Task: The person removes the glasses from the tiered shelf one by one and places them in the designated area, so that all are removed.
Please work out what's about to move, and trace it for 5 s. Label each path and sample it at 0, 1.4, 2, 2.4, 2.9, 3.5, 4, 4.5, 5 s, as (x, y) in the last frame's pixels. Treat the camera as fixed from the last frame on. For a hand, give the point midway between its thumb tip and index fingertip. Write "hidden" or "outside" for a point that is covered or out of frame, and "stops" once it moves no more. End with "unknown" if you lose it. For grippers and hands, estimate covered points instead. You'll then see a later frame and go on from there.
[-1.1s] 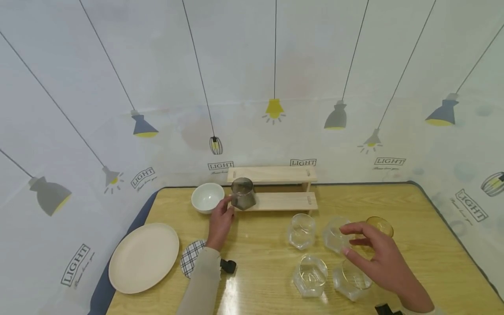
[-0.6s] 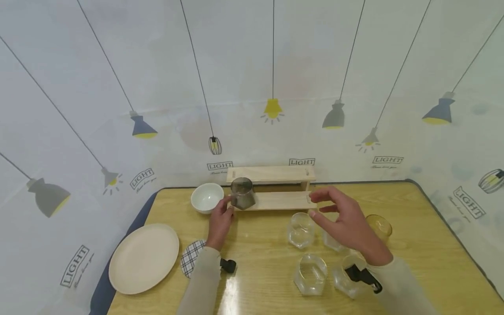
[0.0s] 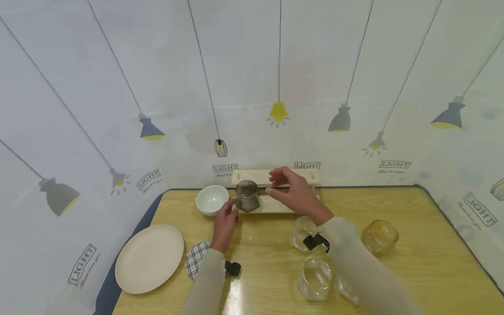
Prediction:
smoky gray hexagonal glass: (247, 196) (250, 194) (265, 191) (285, 196) (319, 210) (381, 237) (410, 265) (403, 280) (403, 280)
right hand: (268, 182) (247, 188) (262, 185) (282, 189) (316, 200) (376, 226) (401, 249) (395, 264) (394, 264)

